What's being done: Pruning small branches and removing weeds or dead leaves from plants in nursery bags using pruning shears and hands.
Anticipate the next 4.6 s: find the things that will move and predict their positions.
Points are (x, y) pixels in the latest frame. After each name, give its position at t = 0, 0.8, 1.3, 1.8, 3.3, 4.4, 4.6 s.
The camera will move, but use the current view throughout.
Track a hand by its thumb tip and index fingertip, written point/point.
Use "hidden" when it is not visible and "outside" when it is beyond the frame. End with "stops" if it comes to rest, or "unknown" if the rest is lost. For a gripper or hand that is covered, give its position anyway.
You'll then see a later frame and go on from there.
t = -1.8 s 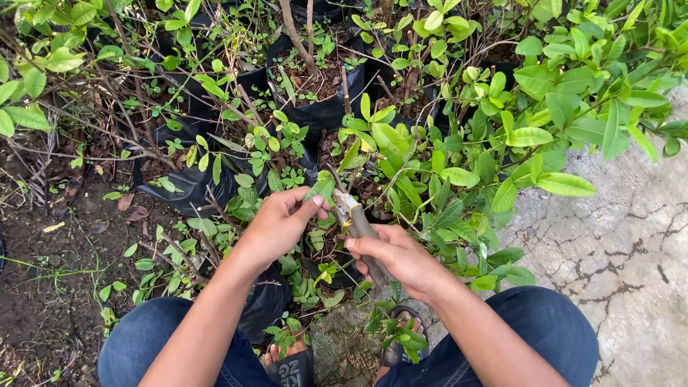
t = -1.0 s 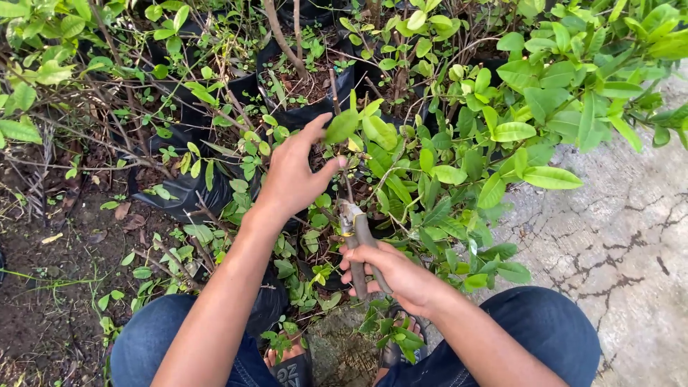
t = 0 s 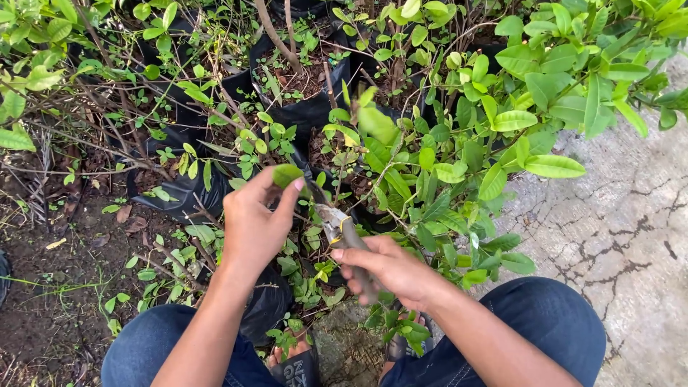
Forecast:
pruning shears with gray handles: (341, 232) (359, 227) (345, 232) (352, 227) (361, 221) (353, 239) (357, 235)
left hand: (292, 185)/(300, 169) (313, 168)/(316, 167) (310, 209)/(314, 209) (314, 209)/(319, 211) (327, 183)/(331, 185) (345, 169)/(343, 136) (349, 175)/(344, 151)
right hand: (340, 255)/(342, 271) (353, 242)/(341, 252) (344, 258)/(340, 269) (344, 239)/(345, 256) (354, 236)/(353, 252) (352, 261)/(367, 267) (356, 257)/(371, 262)

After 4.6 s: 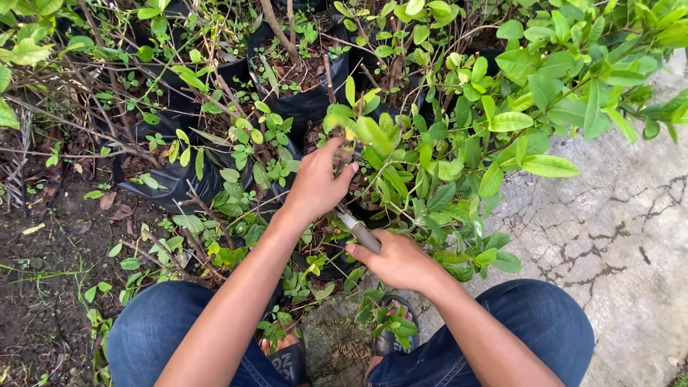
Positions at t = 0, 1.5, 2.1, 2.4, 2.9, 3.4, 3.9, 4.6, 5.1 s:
pruning shears with gray handles: (356, 227) (466, 194) (418, 198) (437, 187) (417, 205) (424, 202) (498, 164) (482, 166) (431, 193)
left hand: (350, 166)/(345, 142) (343, 191)/(348, 182) (354, 202)/(356, 193) (353, 195)/(352, 188) (358, 206)/(357, 198) (355, 199)/(354, 192) (328, 169)/(329, 179) (304, 152)/(329, 188) (337, 186)/(339, 159)
right hand: (356, 248)/(369, 254) (472, 239)/(493, 175) (441, 232)/(443, 189) (445, 224)/(455, 184) (437, 244)/(442, 193) (440, 233)/(447, 198) (480, 201)/(470, 167) (475, 203)/(457, 175) (450, 215)/(396, 211)

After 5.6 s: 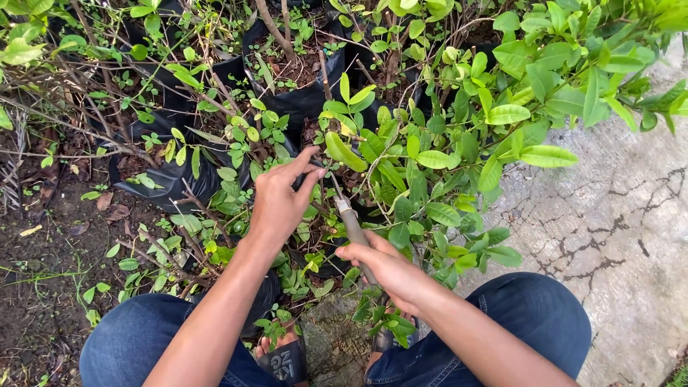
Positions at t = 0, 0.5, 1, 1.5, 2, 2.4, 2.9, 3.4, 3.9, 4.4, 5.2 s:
pruning shears with gray handles: (349, 220) (351, 202) (351, 202) (361, 242) (359, 245) (352, 238) (342, 221) (335, 216) (336, 216) (331, 208) (469, 196)
left hand: (319, 174)/(317, 147) (330, 177)/(332, 171) (326, 176)/(330, 172) (303, 175)/(311, 157) (280, 194)/(292, 163) (303, 180)/(309, 175) (301, 174)/(304, 164) (297, 172)/(299, 165) (306, 175)/(307, 164) (305, 167)/(309, 151) (321, 254)/(312, 210)
right hand: (343, 251)/(345, 237) (334, 228)/(356, 217) (351, 234)/(351, 231) (367, 247)/(341, 257) (365, 249)/(339, 259) (346, 254)/(337, 250) (345, 250)/(366, 238) (342, 244)/(361, 233) (340, 245)/(363, 234) (337, 237)/(352, 244) (498, 201)/(444, 184)

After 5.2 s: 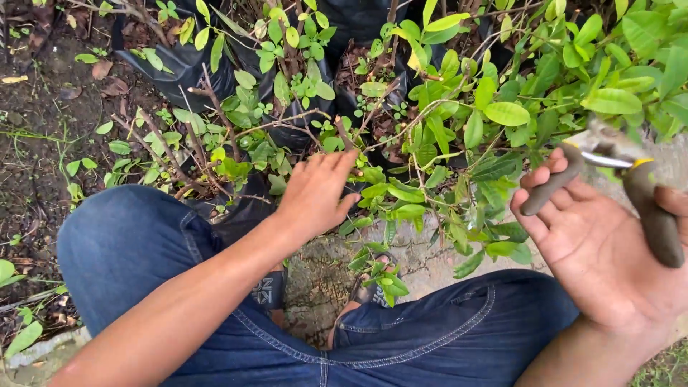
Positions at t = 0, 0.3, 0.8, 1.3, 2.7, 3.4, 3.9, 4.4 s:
pruning shears with gray handles: (605, 172) (589, 178) (578, 161) (570, 161) (410, 196) (388, 175) (422, 175) (427, 208)
left hand: (352, 197)/(354, 147) (354, 181)/(368, 169) (373, 227)/(391, 188) (366, 247)/(383, 225) (367, 152)/(370, 146) (365, 149)/(374, 139) (347, 152)/(351, 129) (365, 194)/(374, 193)
right hand: (661, 185)/(566, 151) (643, 190)/(546, 162) (640, 190)/(530, 158) (601, 224)/(508, 165) (412, 231)/(444, 244) (393, 197)/(419, 190) (423, 213)/(457, 216) (440, 241)/(469, 243)

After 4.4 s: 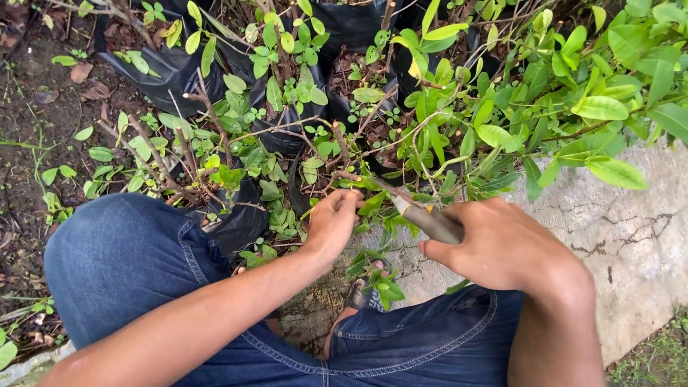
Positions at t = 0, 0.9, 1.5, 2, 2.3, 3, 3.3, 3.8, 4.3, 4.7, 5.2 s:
pruning shears with gray handles: (419, 214) (375, 196) (422, 204) (412, 216) (418, 221) (414, 204) (401, 210) (339, 212) (345, 199) (362, 186) (343, 197)
left hand: (357, 199)/(365, 197) (350, 195)/(362, 197) (363, 204)/(355, 190) (386, 221)/(375, 194) (381, 242)/(386, 218) (363, 174)/(367, 180) (341, 157)/(351, 156) (337, 140)/(346, 136) (340, 143)/(351, 140) stops
right hand: (432, 247)/(460, 249) (383, 216)/(413, 229) (430, 232)/(462, 245) (427, 242)/(450, 245) (428, 245)/(456, 249) (418, 224)/(446, 241) (398, 210)/(409, 247) (329, 228)/(336, 231) (322, 210)/(345, 213) (340, 197)/(357, 208) (322, 212)/(335, 218)

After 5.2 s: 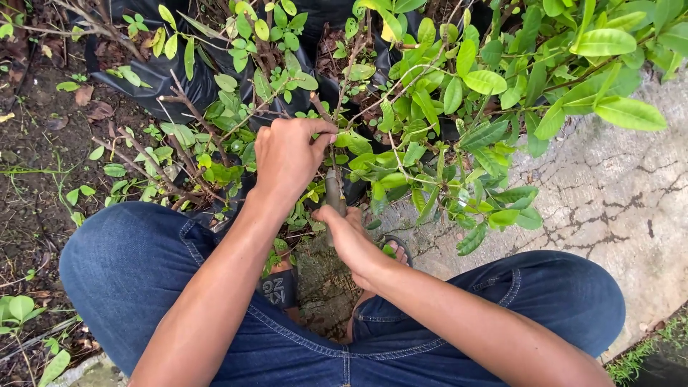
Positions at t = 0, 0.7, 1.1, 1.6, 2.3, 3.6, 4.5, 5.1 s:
pruning shears with gray handles: (334, 191) (343, 180) (342, 190) (345, 178) (333, 257) (354, 239) (341, 229) (338, 229)
left hand: (323, 140)/(333, 134) (325, 141)/(334, 137) (325, 140)/(335, 136) (327, 145)/(336, 138) (317, 215)/(303, 226) (298, 246)/(305, 232) (284, 246)/(291, 226) (282, 245)/(291, 228)
right hand: (314, 209)/(332, 213) (332, 194)/(331, 201) (326, 203)/(325, 210) (336, 190)/(335, 195) (338, 273)/(317, 277) (360, 262)/(370, 246) (334, 247)/(354, 253) (334, 242)/(352, 256)

